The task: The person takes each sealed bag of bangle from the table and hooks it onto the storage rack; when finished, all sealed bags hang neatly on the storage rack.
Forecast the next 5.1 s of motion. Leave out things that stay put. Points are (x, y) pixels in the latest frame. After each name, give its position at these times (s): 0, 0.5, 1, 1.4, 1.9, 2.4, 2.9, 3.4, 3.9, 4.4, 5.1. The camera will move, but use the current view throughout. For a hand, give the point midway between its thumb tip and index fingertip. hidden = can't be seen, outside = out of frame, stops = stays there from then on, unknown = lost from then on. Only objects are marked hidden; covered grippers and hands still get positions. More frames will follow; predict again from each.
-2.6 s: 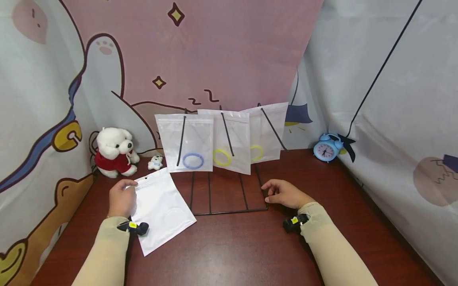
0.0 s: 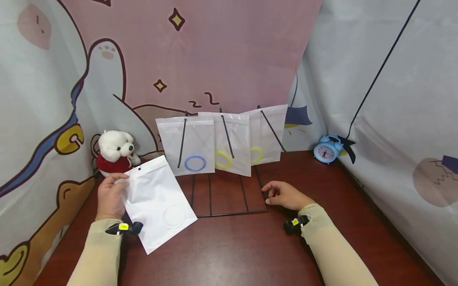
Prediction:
sealed bag with white bangle: (158, 203) (162, 201) (173, 200) (179, 203) (183, 201) (184, 199) (189, 189) (189, 189) (188, 188) (186, 186) (187, 184)
left hand: (132, 179) (140, 174) (154, 174) (160, 179) (161, 175) (164, 175) (173, 181) (179, 183) (181, 187) (180, 188) (179, 180)

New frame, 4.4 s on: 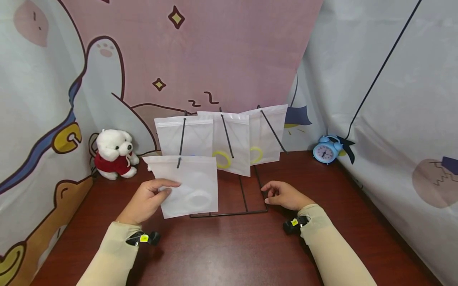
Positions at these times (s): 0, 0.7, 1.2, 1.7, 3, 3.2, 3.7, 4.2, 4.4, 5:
sealed bag with white bangle: (185, 186) (186, 184) (184, 183) (182, 185) (185, 170) (185, 170) (184, 170) (185, 168) (184, 160) (187, 157)
left hand: (179, 188) (178, 180) (175, 178) (173, 178) (181, 187) (182, 189) (180, 187) (178, 182) (176, 179) (180, 177)

